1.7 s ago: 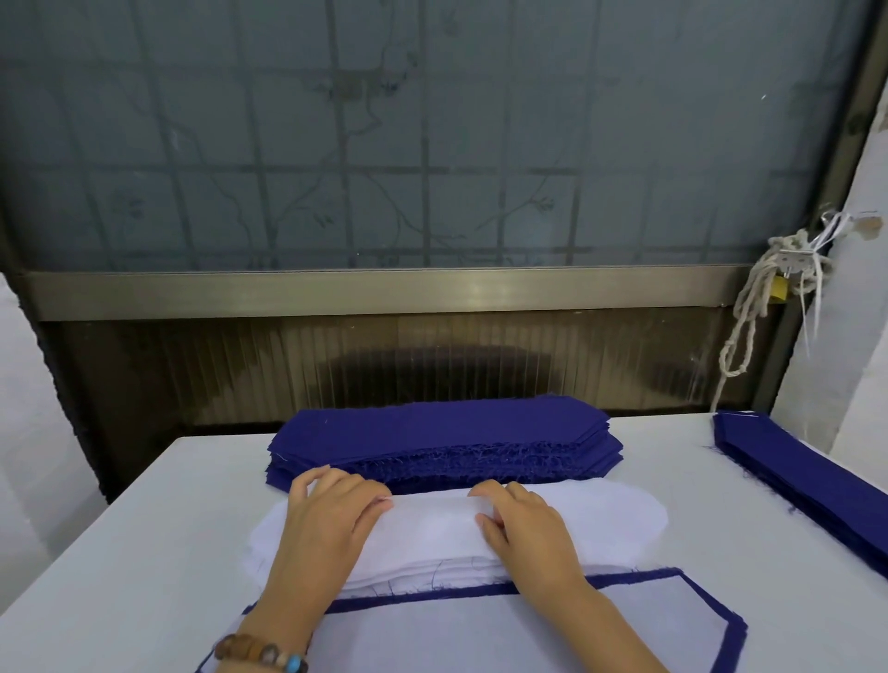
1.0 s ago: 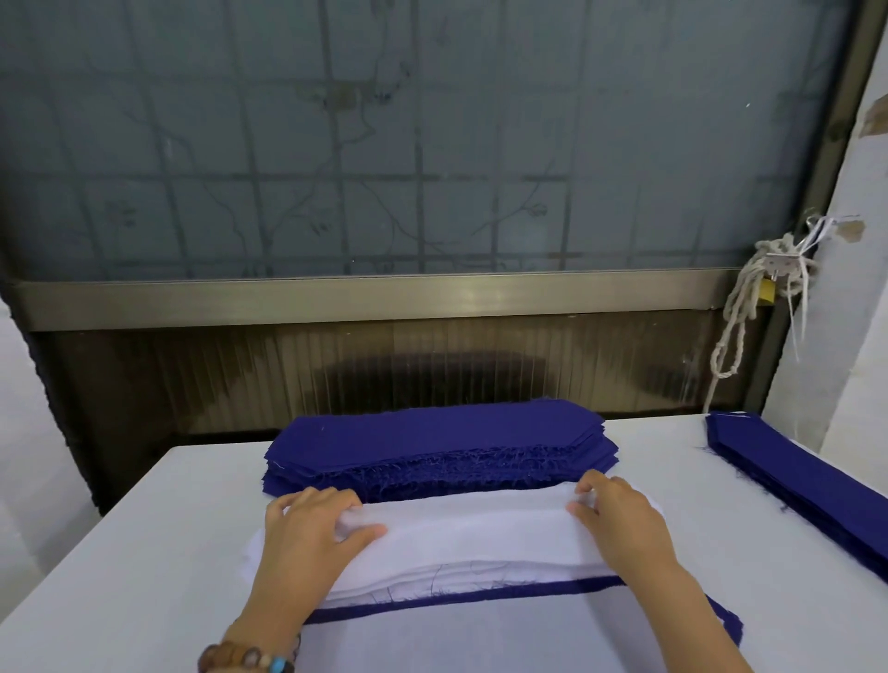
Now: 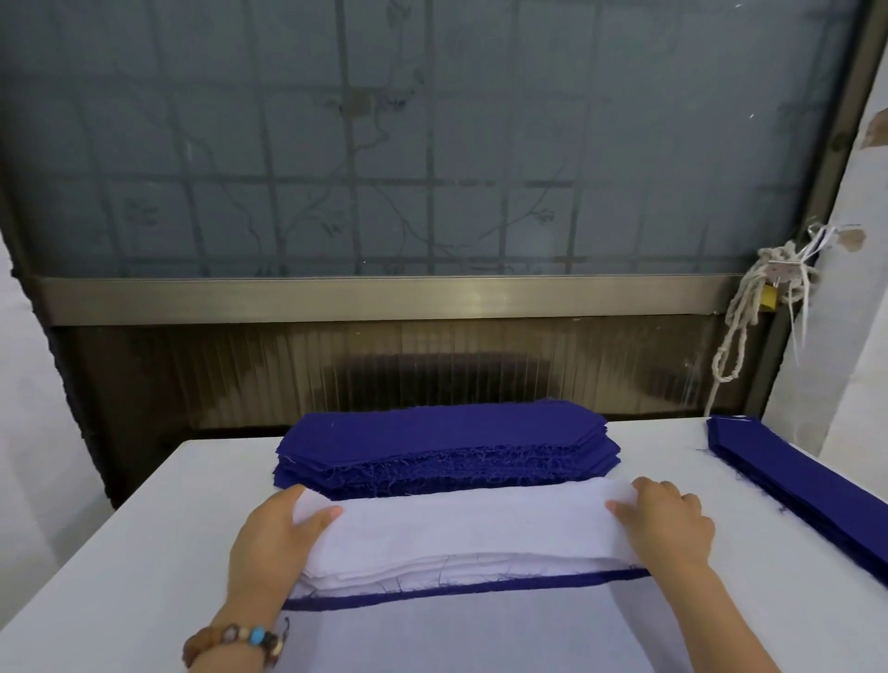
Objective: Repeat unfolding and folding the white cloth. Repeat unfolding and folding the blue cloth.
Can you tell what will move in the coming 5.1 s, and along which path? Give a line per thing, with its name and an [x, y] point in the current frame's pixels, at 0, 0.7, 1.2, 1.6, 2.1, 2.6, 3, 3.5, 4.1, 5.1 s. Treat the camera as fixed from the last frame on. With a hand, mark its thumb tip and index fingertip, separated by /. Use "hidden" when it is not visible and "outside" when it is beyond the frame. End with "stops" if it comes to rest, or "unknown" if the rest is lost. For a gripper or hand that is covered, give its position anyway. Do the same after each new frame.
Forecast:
white cloth piece: [465, 526] [471, 526] [465, 636] [470, 637] [470, 639] [472, 643] [471, 642] [470, 640] [465, 646] [465, 646]
left hand: [332, 499]/[310, 507] [291, 503]/[285, 530] [278, 627]/[266, 651] [259, 636]/[271, 602] [245, 655]/[259, 641] [295, 663]/[292, 660] outside [316, 617]/[301, 638] [393, 448]/[393, 428] [335, 434]/[279, 436]
right hand: [615, 492]/[634, 496] [648, 494]/[673, 479] [663, 589]/[678, 599] [672, 596]/[686, 605] [684, 609]/[689, 575] [648, 620]/[645, 621] [626, 640]/[637, 639] [607, 582]/[623, 601] [466, 448]/[455, 423] [443, 429]/[451, 421]

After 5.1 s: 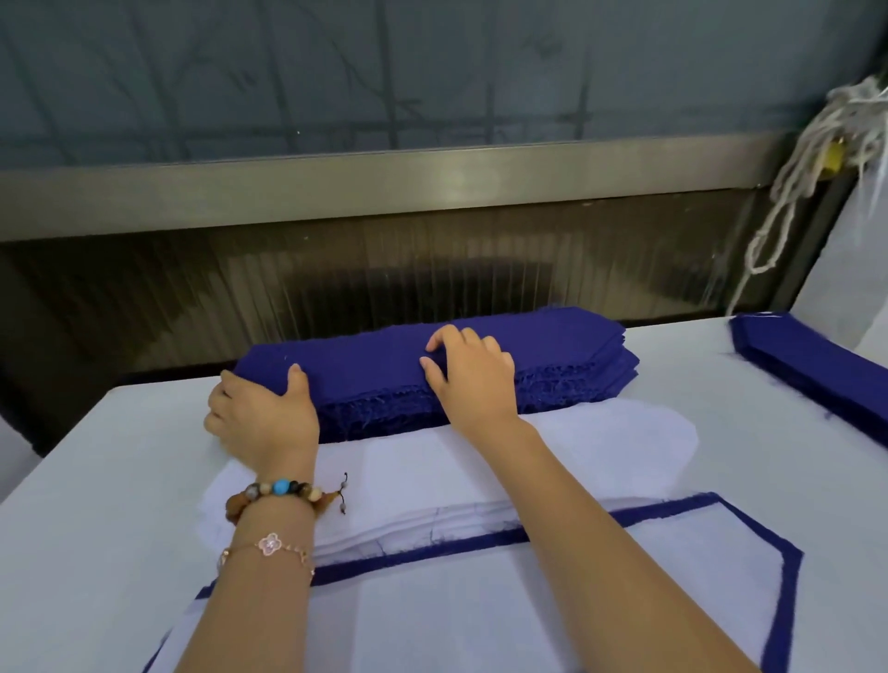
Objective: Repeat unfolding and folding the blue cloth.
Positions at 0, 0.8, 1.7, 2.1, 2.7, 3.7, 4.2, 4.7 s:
left hand: [289, 367]/[218, 375] [272, 374]/[260, 347] [226, 349]/[202, 330] [258, 362]/[218, 363] [255, 370]/[237, 371] [235, 353]/[230, 345] [251, 369]/[231, 373] [237, 353]/[241, 378]

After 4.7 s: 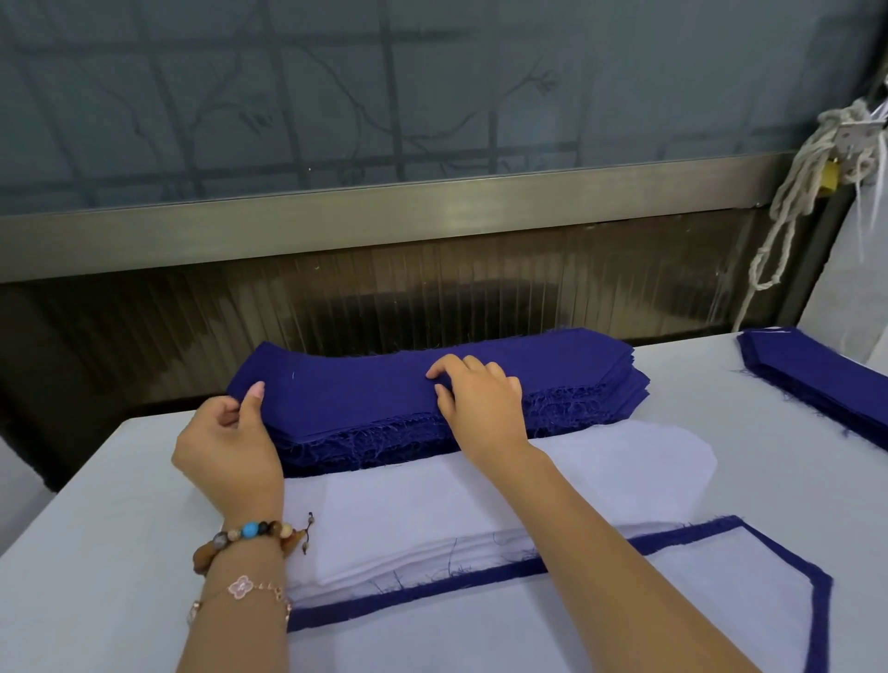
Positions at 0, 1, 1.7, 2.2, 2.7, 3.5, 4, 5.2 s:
blue cloth piece: [436, 380] [425, 380] [432, 376] [425, 374] [455, 453] [497, 630] [500, 651] [498, 647]
left hand: [251, 384]/[254, 408] [243, 390]/[256, 372] [247, 392]/[259, 384] [251, 392]/[254, 408] [207, 452]/[201, 469] [234, 662]/[220, 636] outside outside
right hand: [439, 376]/[434, 363] [497, 373]/[498, 350] [604, 352]/[614, 361] [593, 329]/[595, 344] [700, 411]/[703, 418] [758, 561]/[778, 579] [761, 572]/[813, 608] [794, 580]/[774, 574]

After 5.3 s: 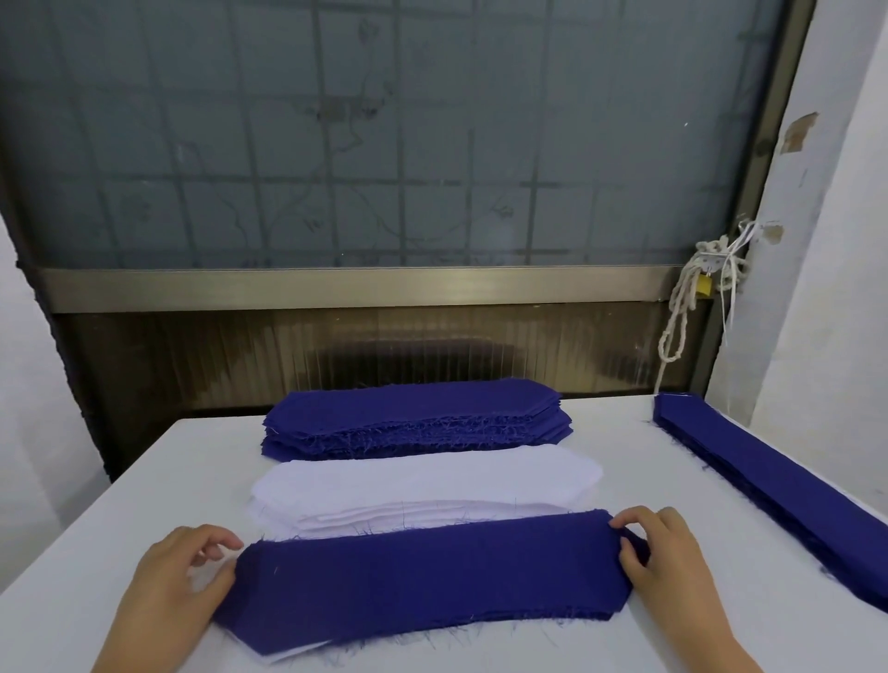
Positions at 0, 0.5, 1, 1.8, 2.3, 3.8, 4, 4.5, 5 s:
left hand: [225, 577]/[241, 559] [280, 604]/[287, 590] [294, 558]/[278, 587] [380, 399]/[381, 407] [347, 403]/[358, 389] [317, 412]/[327, 403] [301, 411]/[307, 397] [291, 402]/[302, 399] [292, 406]/[290, 393]
right hand: [625, 548]/[609, 533] [567, 573]/[562, 562] [560, 542]/[574, 555] [417, 405]/[410, 399] [413, 398]/[418, 402] [519, 403]/[514, 395] [518, 399]/[516, 391] [526, 396]/[518, 384] [514, 405]/[529, 375]

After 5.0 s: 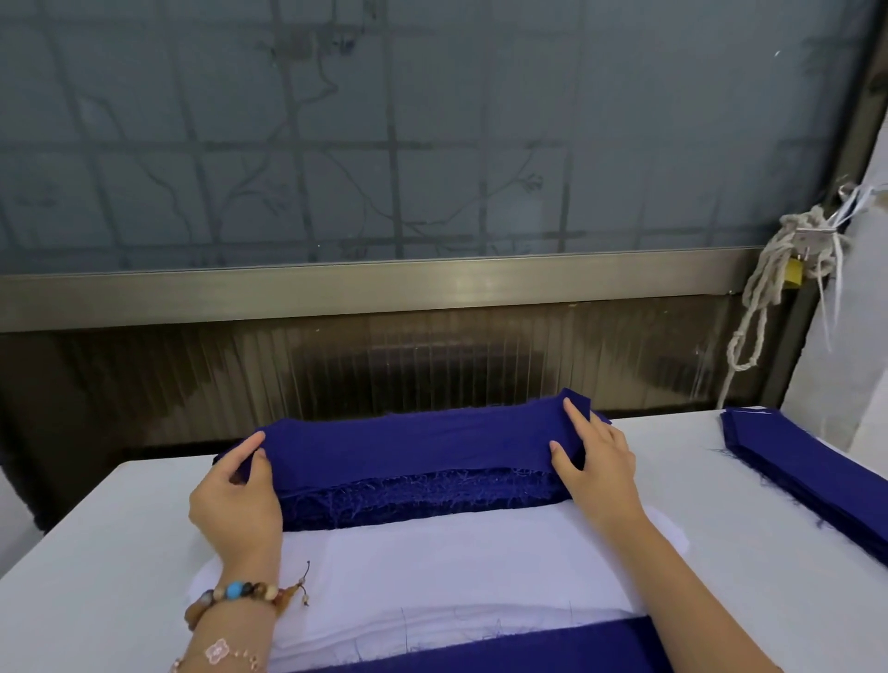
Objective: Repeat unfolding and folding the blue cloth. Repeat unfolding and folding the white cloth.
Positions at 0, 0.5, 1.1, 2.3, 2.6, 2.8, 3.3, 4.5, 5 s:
blue cloth piece: [413, 443] [413, 441] [429, 606] outside outside outside outside [454, 665] [454, 665]
left hand: [255, 452]/[253, 433] [250, 459]/[247, 425] [169, 662]/[175, 598] outside outside outside outside [368, 561]/[377, 512] [408, 544]/[413, 526]
right hand: [553, 439]/[570, 397] [583, 443]/[592, 391] [707, 635]/[704, 541] outside/[727, 633] outside/[718, 611] outside/[723, 604] outside/[721, 605] [550, 556]/[517, 530] [474, 531]/[482, 519]

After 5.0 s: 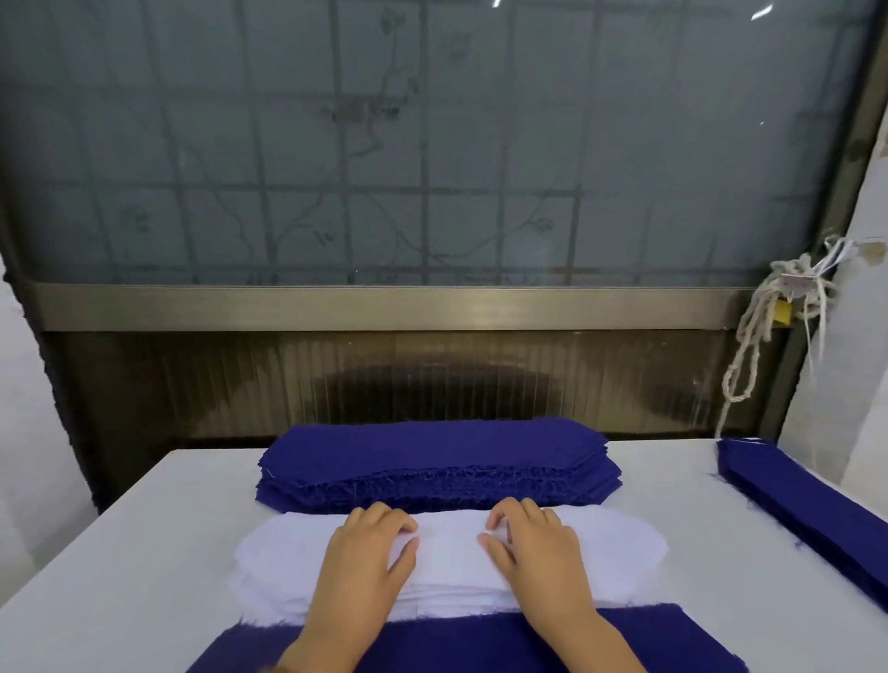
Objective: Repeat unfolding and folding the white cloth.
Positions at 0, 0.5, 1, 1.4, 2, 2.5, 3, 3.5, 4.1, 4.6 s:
white cloth piece: [450, 548] [445, 548] [440, 547] [437, 545] [438, 546] [442, 546] [451, 551] [446, 553] [452, 557] [462, 670]
left hand: [420, 531]/[424, 517] [413, 532]/[414, 504] [419, 535]/[399, 533] [413, 564]/[412, 531] [403, 568]/[402, 526] [375, 550]/[368, 536] [308, 525]/[289, 512] [287, 522]/[275, 520] [282, 489]/[292, 489] [247, 559]/[242, 552]
right hand: [478, 525]/[485, 515] [476, 526]/[474, 499] [475, 527]/[470, 498] [477, 528]/[471, 502] [479, 574]/[471, 539] [501, 521]/[498, 503] [597, 519]/[597, 509] [616, 522]/[623, 509] [625, 484]/[621, 506] [663, 559]/[668, 591]

